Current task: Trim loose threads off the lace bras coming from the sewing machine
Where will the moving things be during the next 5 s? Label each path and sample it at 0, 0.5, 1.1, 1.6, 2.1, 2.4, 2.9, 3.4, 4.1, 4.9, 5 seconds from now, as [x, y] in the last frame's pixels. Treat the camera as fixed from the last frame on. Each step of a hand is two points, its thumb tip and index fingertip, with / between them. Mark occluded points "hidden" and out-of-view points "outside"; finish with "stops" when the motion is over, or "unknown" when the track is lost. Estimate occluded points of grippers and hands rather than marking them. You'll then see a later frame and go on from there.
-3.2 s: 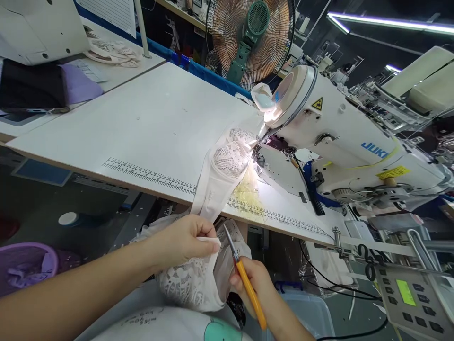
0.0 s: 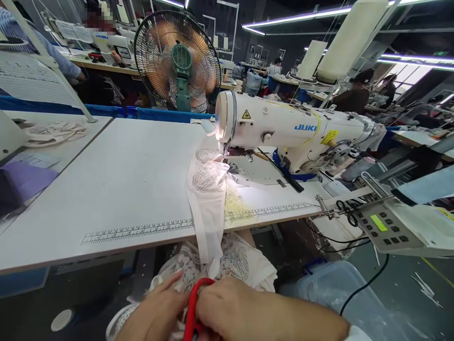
scissors with orange and red handles: [195, 311] [231, 265] [217, 268] [216, 251] [216, 253] [214, 259] [243, 291] [239, 284] [279, 259] [243, 276] [246, 275]
pale pink lace bra: [170, 294] [173, 324] [213, 302] [216, 292] [217, 294] [214, 301] [212, 294] [212, 297] [219, 287] [211, 292] [211, 292]
right hand: [200, 337]/[204, 335] [241, 271]/[237, 271] [227, 280]/[236, 268] [228, 264]/[239, 253] [230, 264]/[239, 255] [230, 272]/[232, 260] [243, 335]/[260, 306] [233, 313]/[254, 303] [268, 266]/[269, 257] [238, 289]/[243, 281] [240, 287]/[247, 281]

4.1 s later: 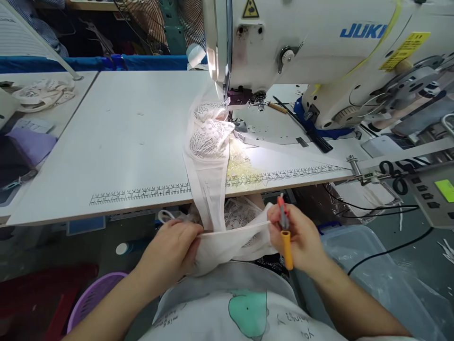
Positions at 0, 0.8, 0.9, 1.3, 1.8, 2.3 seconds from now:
scissors with orange and red handles: [284, 227] [242, 239] [245, 239] [248, 245] [251, 249] [257, 243]
pale pink lace bra: [216, 248] [208, 252] [208, 252] [205, 257] [209, 259] [212, 261]
left hand: [199, 239]/[204, 240] [187, 242]/[199, 245] [179, 242]/[193, 241] [174, 251]/[178, 261] [183, 253]/[184, 256] [188, 246]/[191, 242]
right hand: [270, 233]/[272, 225] [236, 250]/[242, 244] [238, 249]/[246, 244] [235, 251]/[243, 242] [242, 253]/[246, 251] [237, 252]/[244, 249]

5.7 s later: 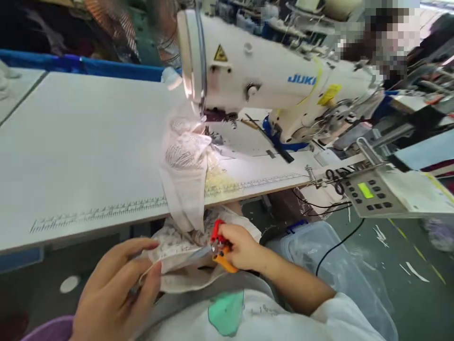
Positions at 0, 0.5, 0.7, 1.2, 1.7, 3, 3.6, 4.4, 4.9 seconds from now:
scissors with orange and red handles: [216, 247] [220, 233] [221, 239] [222, 254] [223, 258] [236, 268] [241, 271] [238, 247] [231, 230]
pale pink lace bra: [186, 265] [186, 247] [205, 263] [206, 275] [204, 274] [185, 291] [182, 290] [205, 281] [208, 284]
left hand: [152, 260]/[153, 271] [193, 275]/[198, 280] [201, 262]/[204, 267] [204, 258]/[205, 264] [203, 261]/[207, 267] [145, 295]/[147, 302] [141, 287]/[157, 272] [186, 258]/[196, 239] [198, 256]/[207, 240]
right hand: [212, 261]/[209, 252] [213, 244]/[216, 238] [211, 250]/[215, 243] [218, 262]/[217, 255] [222, 262]/[220, 259] [224, 274]/[223, 274] [223, 276]/[229, 275] [219, 265]/[228, 252] [208, 252]/[216, 243]

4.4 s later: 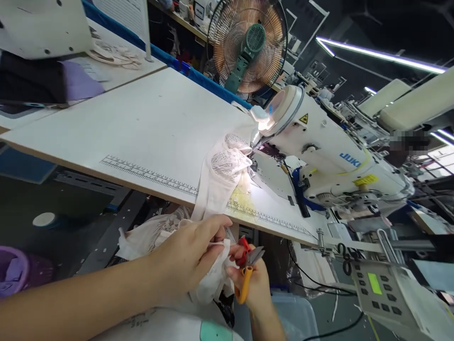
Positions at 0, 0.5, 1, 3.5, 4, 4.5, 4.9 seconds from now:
scissors with orange and red handles: [248, 262] [262, 241] [226, 252] [260, 265] [245, 268] [239, 263] [239, 264]
pale pink lace bra: [214, 275] [224, 276] [210, 262] [184, 245] [208, 268] [207, 274] [203, 275]
left hand: [215, 243]/[230, 231] [222, 248]/[233, 238] [209, 229]/[209, 238] unknown
right hand: [225, 269]/[235, 262] [235, 248]/[245, 244] [215, 253]/[223, 248] [248, 266]/[249, 272] [247, 296]/[243, 282] [236, 287]/[244, 281] [234, 295]/[245, 281]

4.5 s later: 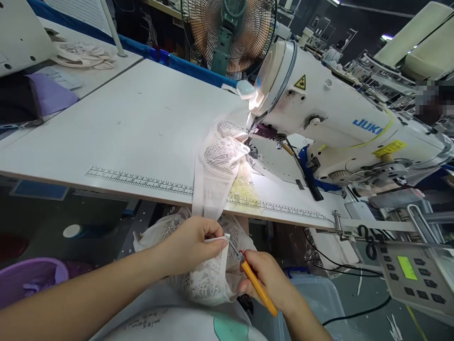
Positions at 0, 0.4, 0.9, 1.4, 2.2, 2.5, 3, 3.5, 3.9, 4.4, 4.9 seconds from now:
scissors with orange and red handles: [244, 262] [244, 263] [245, 264] [252, 261] [219, 278] [212, 269] [236, 269] [237, 261] [247, 255] [253, 259] [251, 254]
pale pink lace bra: [207, 279] [204, 281] [205, 280] [205, 272] [188, 262] [191, 236] [208, 272] [205, 267] [196, 257] [186, 252] [196, 253]
left hand: [226, 242]/[213, 252] [228, 246]/[216, 251] [227, 247]/[216, 250] [221, 244]/[210, 250] [181, 234]/[181, 238] [194, 278]/[206, 275] [207, 256]/[208, 260] [206, 251]/[203, 257] [203, 236]/[198, 243] [200, 233]/[194, 239] [203, 237]/[208, 238]
right hand: [240, 291]/[252, 279] [239, 300]/[253, 278] [234, 286]/[252, 281] [231, 280]/[240, 261] [216, 279]/[218, 278] [210, 277]/[218, 277] [231, 271]/[231, 266] [241, 265]/[238, 261] [250, 263]/[253, 262] [244, 261]/[252, 266] [244, 262]/[251, 265]

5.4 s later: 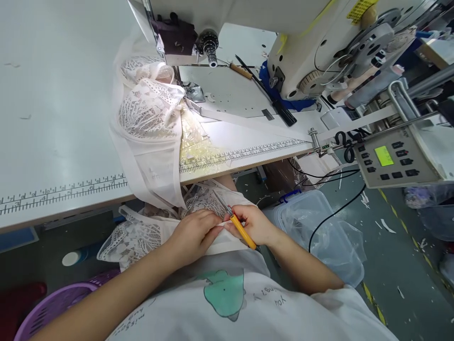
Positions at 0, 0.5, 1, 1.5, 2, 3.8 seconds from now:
scissors with orange and red handles: [233, 217] [240, 220] [240, 219] [234, 221] [234, 221] [365, 203]
pale pink lace bra: [156, 242] [156, 239] [150, 238] [143, 239] [139, 239] [115, 277]
left hand: [221, 224]/[221, 231] [222, 227]/[223, 237] [211, 224]/[217, 234] [200, 221]/[204, 230] [199, 220]/[202, 229] [39, 328]/[38, 321]
right hand: [225, 229]/[236, 228] [225, 229]/[237, 229] [228, 245]/[240, 221] [226, 247]/[240, 223] [224, 247]/[241, 225] [306, 212]/[303, 208]

